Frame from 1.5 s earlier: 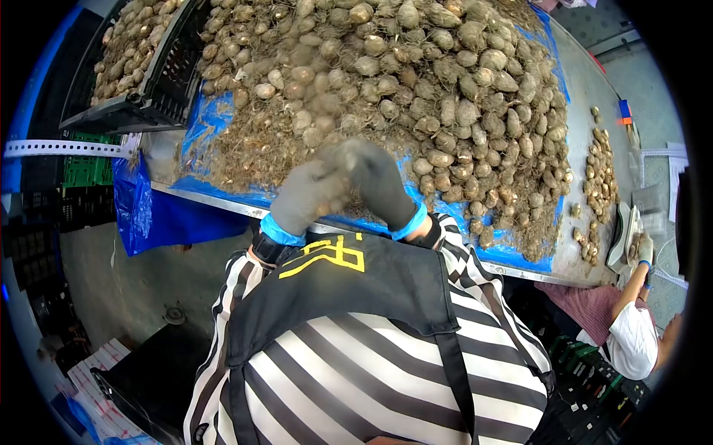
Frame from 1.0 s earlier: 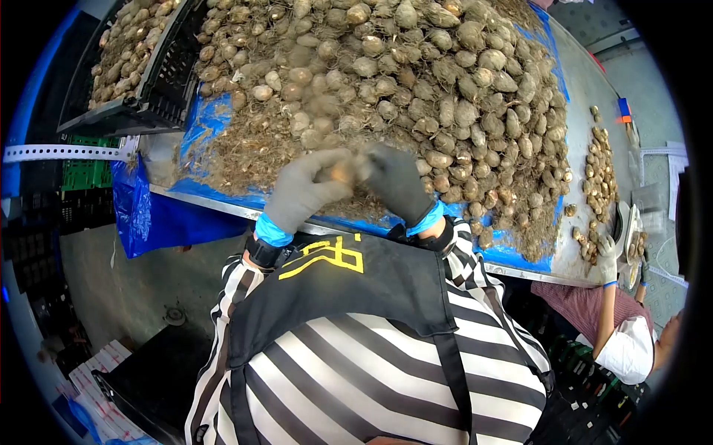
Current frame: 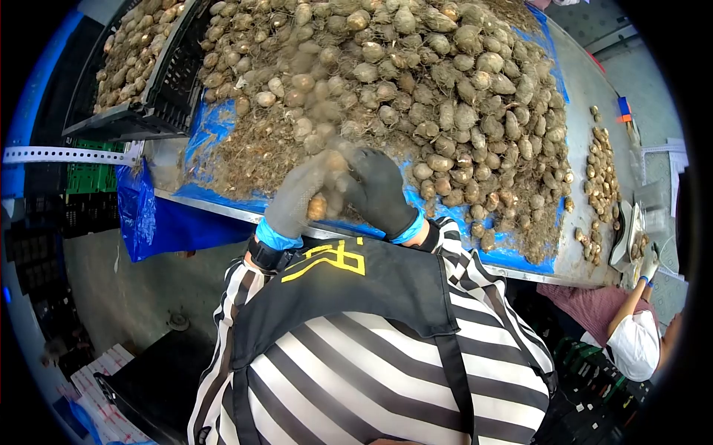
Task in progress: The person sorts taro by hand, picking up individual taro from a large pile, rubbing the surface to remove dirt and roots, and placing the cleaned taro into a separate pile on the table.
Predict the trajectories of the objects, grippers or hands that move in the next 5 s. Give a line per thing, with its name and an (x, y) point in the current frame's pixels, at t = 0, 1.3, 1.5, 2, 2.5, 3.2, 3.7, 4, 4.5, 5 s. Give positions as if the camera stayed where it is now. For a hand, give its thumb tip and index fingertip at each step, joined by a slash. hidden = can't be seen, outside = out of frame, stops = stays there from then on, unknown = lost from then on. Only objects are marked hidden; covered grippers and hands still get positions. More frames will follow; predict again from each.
small orange-brown taro: (316, 207) (308, 207) (316, 206) (311, 206) (305, 208) (306, 205) (330, 199) (453, 193) (555, 193) hidden
round brown taro: (336, 165) (322, 170) (336, 167) (326, 168) (315, 166) (309, 169) (421, 171) (476, 176) (540, 184) hidden
left hand: (322, 173)/(337, 155) (312, 161)/(334, 147) (324, 170)/(350, 150) (304, 152)/(340, 152) (285, 149)/(326, 153) (291, 150)/(332, 157) (340, 164)/(356, 163) (381, 178)/(396, 167) (314, 151)/(318, 133) (307, 182)/(311, 173)
right hand: (333, 180)/(336, 139) (361, 148)/(361, 152) (339, 168)/(347, 165) (358, 152)/(360, 124) (379, 121)/(364, 129) (370, 147)/(371, 120) (370, 173)/(345, 180) (395, 157)/(363, 161) (526, 185)/(530, 178) (577, 154)/(564, 135)

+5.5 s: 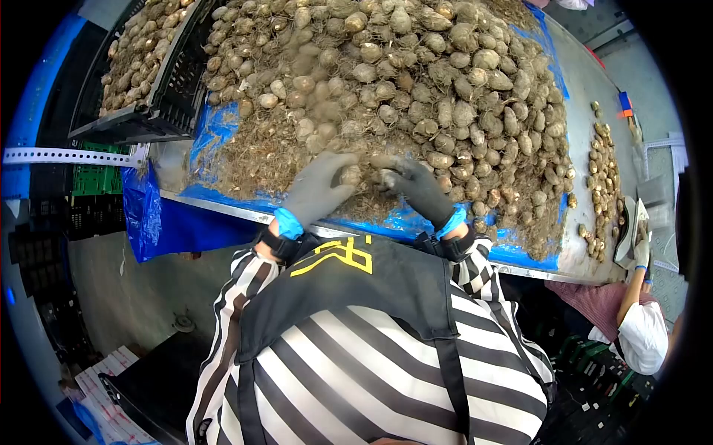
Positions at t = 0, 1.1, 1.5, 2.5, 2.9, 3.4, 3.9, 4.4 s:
oblong taro with a pale tip: (350, 176) (335, 174) (343, 187) (326, 169) (304, 163) (313, 171) stops
left hand: (351, 186)/(357, 158) (330, 179)/(337, 146) (341, 192)/(337, 143) (325, 176)/(328, 144) (298, 167)/(312, 137) (295, 166)/(321, 145) (306, 168)/(320, 142) (308, 167)/(313, 142)
right hand: (384, 179)/(375, 163) (360, 164)/(350, 147) (353, 169)/(355, 168) (350, 189)/(348, 192) (353, 184)/(352, 170) (330, 180)/(332, 181) (336, 179)/(327, 156) (363, 149)/(364, 155)

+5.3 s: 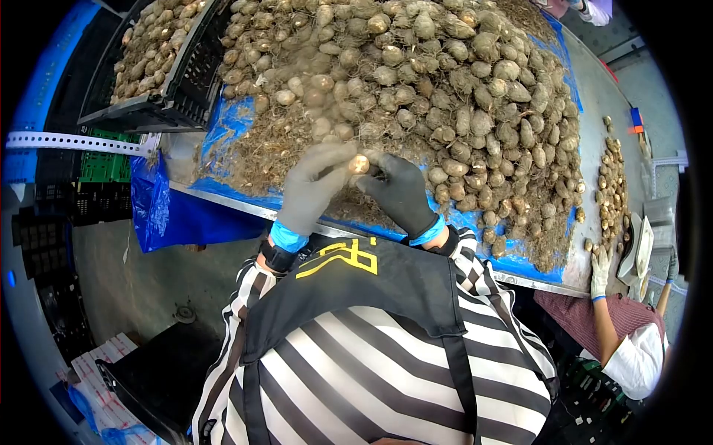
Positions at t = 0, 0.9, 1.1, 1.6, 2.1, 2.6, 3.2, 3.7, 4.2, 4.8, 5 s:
oblong taro with a pale tip: (356, 166) (351, 169) (354, 162) (350, 160) (347, 179) (356, 168) (360, 173) (358, 178) (350, 178) (337, 175) (324, 162)
left hand: (349, 172)/(350, 151) (331, 161)/(335, 152) (353, 164)/(356, 154) (344, 167)/(343, 146) (326, 159)/(333, 152) (345, 181)/(348, 152) (353, 192)/(357, 155) (353, 184)/(352, 135) (328, 163)/(339, 150) (350, 175)/(347, 138) (330, 165)/(332, 148)
right hand: (355, 184)/(361, 156) (359, 184)/(354, 153) (365, 177)/(357, 143) (355, 207)/(350, 207) (360, 195)/(347, 160) (363, 188)/(357, 150) (376, 155)/(376, 146) (372, 163)/(371, 163) (348, 194)/(344, 169) (353, 197)/(346, 160) (376, 159)/(374, 141)

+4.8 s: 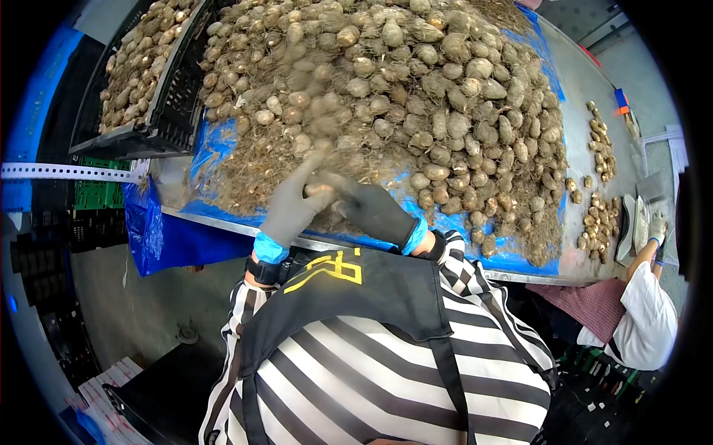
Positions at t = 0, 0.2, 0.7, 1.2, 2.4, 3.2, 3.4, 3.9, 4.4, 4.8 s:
oblong taro with a pale tip: (317, 190) (304, 179) (288, 212) (303, 218) hidden hidden hidden hidden hidden hidden
plump taro with a white end: hidden hidden hidden (354, 174) (341, 180) (331, 167) (331, 174) (332, 180) (329, 188) (329, 191)
left hand: (329, 190)/(324, 154) (308, 182)/(310, 164) (289, 190)/(297, 167) (317, 182)/(325, 170) (330, 192)/(334, 160) (327, 183)/(321, 147) (331, 189)/(327, 151) (331, 196)/(327, 152) (323, 204)/(322, 152) (320, 210)/(327, 162)
right hand: (334, 211)/(325, 175) (354, 172)/(352, 154) (353, 176)/(347, 139) (363, 189)/(354, 137) (353, 182)/(344, 175) (352, 180)/(353, 172) (346, 171)/(345, 158) (356, 166)/(354, 153) (357, 161)/(358, 161) (345, 172)/(343, 164)

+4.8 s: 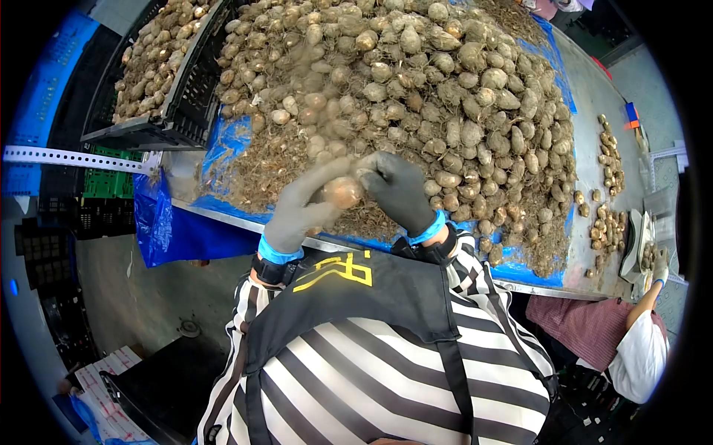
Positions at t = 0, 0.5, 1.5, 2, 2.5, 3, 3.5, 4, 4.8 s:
oblong taro with a pale tip: hidden (310, 222) (311, 223) (312, 226) (312, 221) (315, 213) (318, 205) (320, 197) (310, 210)
plump taro with a white end: (343, 192) (332, 181) (329, 185) (335, 188) (332, 179) (336, 172) (347, 158) (340, 149) (325, 164)
left hand: (333, 211)/(342, 164) (322, 198)/(336, 162) (326, 188)/(340, 170) (332, 191)/(342, 174) (336, 188)/(336, 155) (334, 185)/(334, 152) (349, 180)/(344, 138) (337, 153)/(343, 140) (322, 170)/(338, 145)
right hand: (359, 175)/(358, 167) (355, 187)/(352, 166) (365, 165)/(362, 160) (356, 165)/(361, 158) (355, 193)/(352, 170) (351, 197)/(353, 191) (373, 171)/(372, 162) (376, 186)/(375, 179) (368, 159)/(364, 152)

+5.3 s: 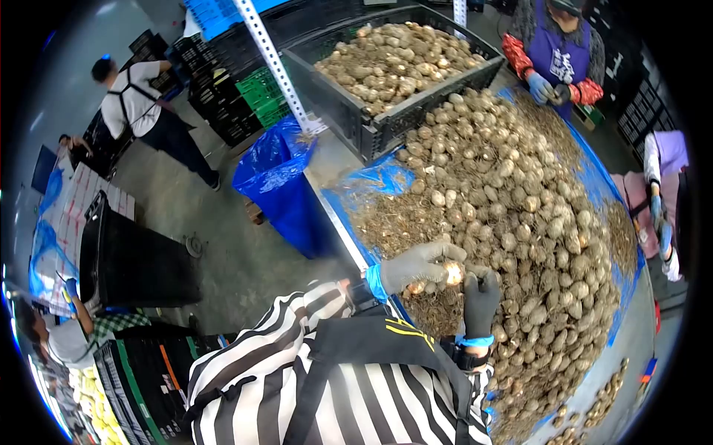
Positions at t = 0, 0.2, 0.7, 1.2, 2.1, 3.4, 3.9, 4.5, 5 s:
plump taro with a white end: (451, 273) (451, 274) (437, 265) (436, 258) (427, 268) (432, 282) (436, 283) (434, 272) (428, 260)
left hand: (448, 276)/(463, 255) (448, 279)/(461, 242) (440, 281)/(453, 258) (434, 273)/(447, 243) (428, 284)/(440, 251) (432, 289)/(455, 245) (431, 292)/(455, 259) (435, 260)/(449, 259) (426, 246)/(442, 252)
right hand: (472, 277)/(469, 274) (463, 280)/(464, 267) (468, 273)/(472, 259) (443, 276)/(452, 263) (462, 259)/(463, 256) (435, 285)/(438, 276) (442, 287)/(442, 294) (445, 282)/(442, 287) (472, 292)/(484, 274)

